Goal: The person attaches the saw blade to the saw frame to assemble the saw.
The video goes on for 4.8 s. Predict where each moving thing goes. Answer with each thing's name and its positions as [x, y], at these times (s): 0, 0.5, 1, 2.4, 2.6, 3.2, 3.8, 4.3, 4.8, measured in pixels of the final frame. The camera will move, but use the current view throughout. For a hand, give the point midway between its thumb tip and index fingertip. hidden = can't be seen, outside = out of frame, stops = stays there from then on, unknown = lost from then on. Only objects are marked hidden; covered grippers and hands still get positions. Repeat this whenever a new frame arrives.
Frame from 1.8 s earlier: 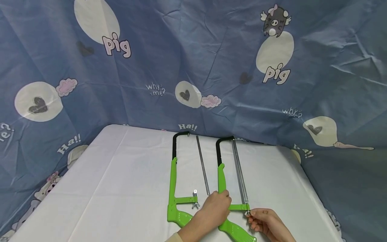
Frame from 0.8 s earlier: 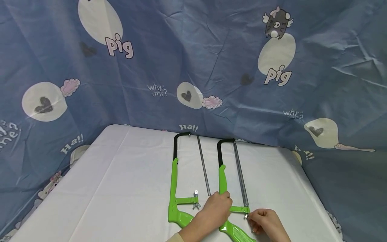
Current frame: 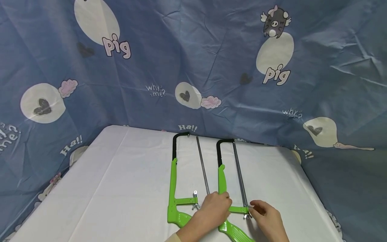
left hand: [226, 208] [224, 204] [218, 196] [186, 185] [183, 183] [176, 182] [174, 184] stops
right hand: [246, 206] [244, 197] [239, 192] [211, 186] [208, 186] [204, 186] [203, 188] [205, 191] [205, 191]

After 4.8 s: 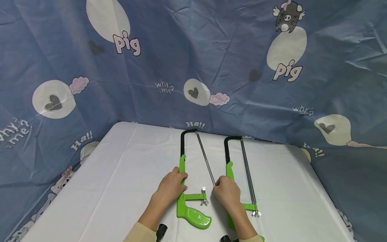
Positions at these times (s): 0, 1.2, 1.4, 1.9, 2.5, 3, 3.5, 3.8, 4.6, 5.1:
right hand: [213, 188] [210, 184] [210, 182] [209, 182] [207, 180] [204, 180] [201, 181] [200, 182] [200, 184] [202, 192]

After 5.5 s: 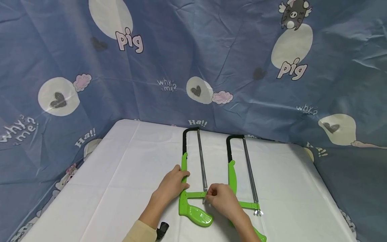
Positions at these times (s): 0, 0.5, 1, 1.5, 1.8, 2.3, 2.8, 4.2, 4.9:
right hand: [203, 198] [203, 202] [201, 204] [202, 203] [203, 203] [205, 203] [204, 205] [205, 203] [203, 207]

